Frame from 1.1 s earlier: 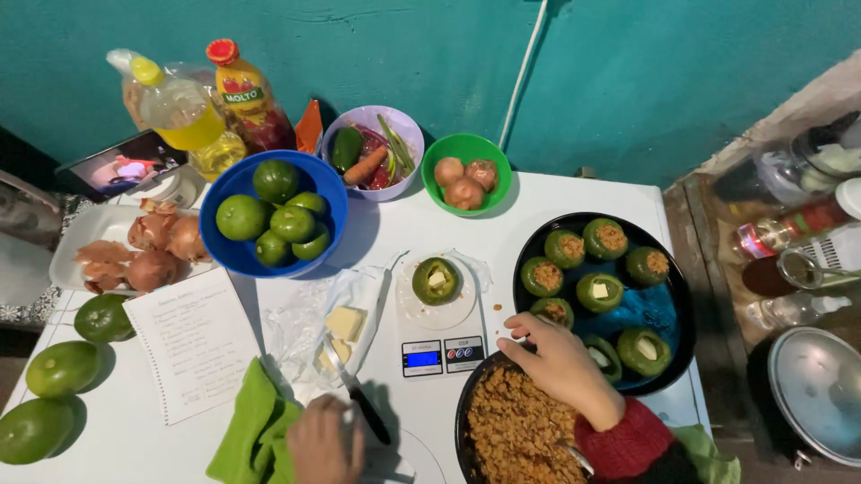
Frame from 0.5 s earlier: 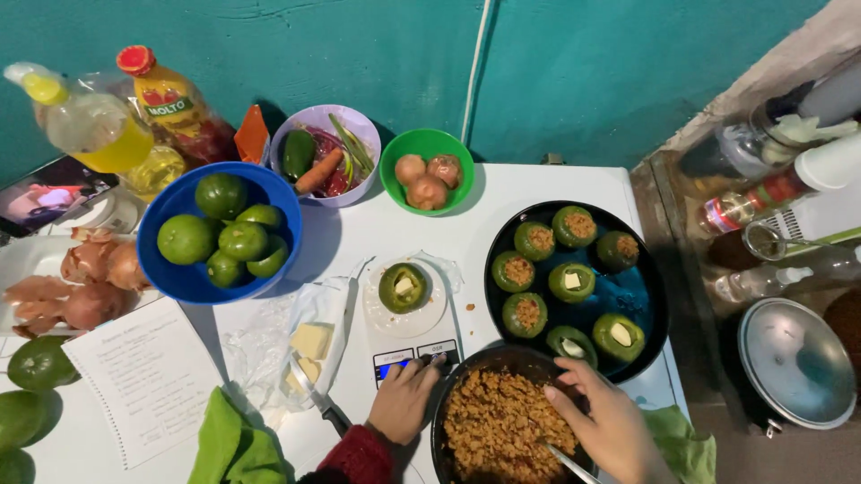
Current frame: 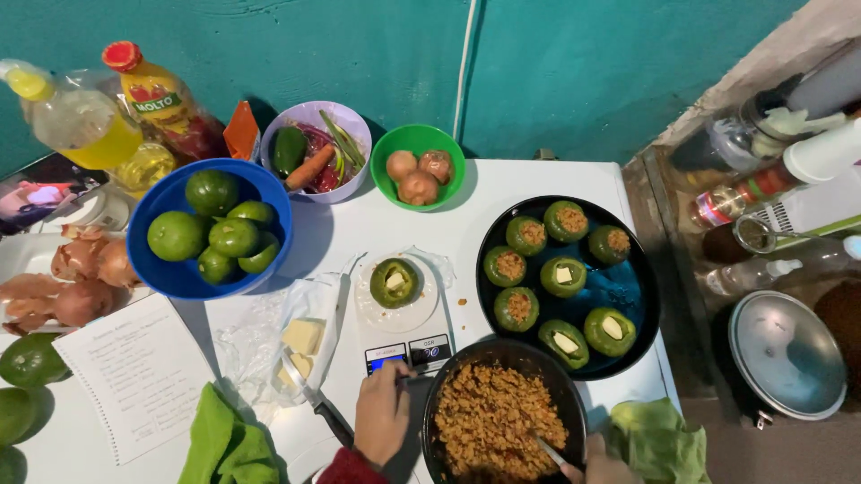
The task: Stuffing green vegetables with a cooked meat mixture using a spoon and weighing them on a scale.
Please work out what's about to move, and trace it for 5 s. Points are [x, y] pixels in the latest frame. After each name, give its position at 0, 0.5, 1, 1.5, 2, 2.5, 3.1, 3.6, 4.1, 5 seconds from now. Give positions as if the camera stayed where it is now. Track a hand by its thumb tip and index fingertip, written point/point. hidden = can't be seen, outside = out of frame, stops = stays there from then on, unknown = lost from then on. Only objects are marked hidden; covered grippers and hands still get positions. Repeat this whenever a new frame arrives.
metal spoon: [553, 454] [529, 431] [498, 400] [525, 402] [534, 402] [537, 410] [519, 401] [487, 354] [422, 288] [405, 275]
left hand: [406, 392]/[408, 374] [426, 409]/[427, 385] [423, 409]/[423, 383] [423, 409]/[425, 383] [357, 319]/[322, 279] [405, 318]/[377, 247] [402, 314]/[378, 244] [403, 320]/[380, 249] [400, 322]/[385, 263] [398, 320]/[383, 261]
right hand: [579, 456]/[587, 456] [545, 415]/[545, 397] [512, 406]/[512, 401] [543, 413]/[537, 399] [554, 417]/[549, 404] [554, 420]/[552, 411] [540, 413]/[536, 403] [515, 363]/[511, 352] [447, 293]/[443, 285] [428, 266]/[427, 264]

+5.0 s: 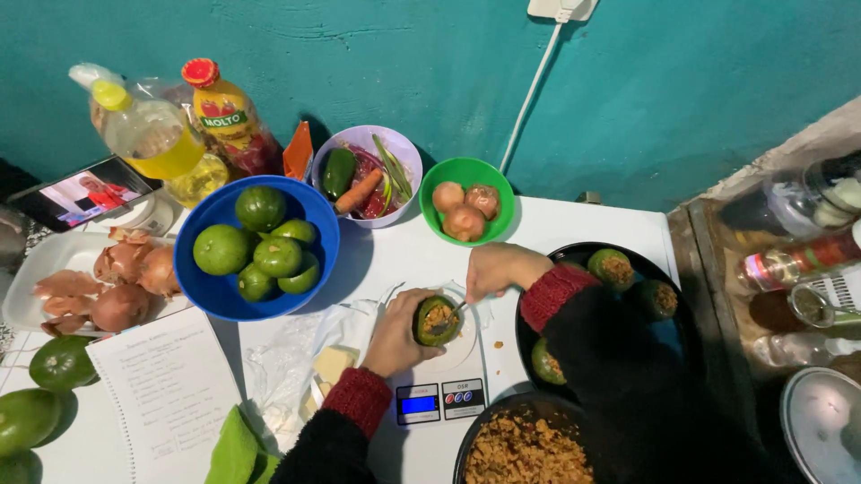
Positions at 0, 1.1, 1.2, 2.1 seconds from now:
metal spoon: [455, 312] [459, 329] [460, 327] hidden
right hand: [475, 303]/[474, 300] [482, 362]/[470, 331] [486, 360]/[476, 331] [597, 427]/[580, 406]

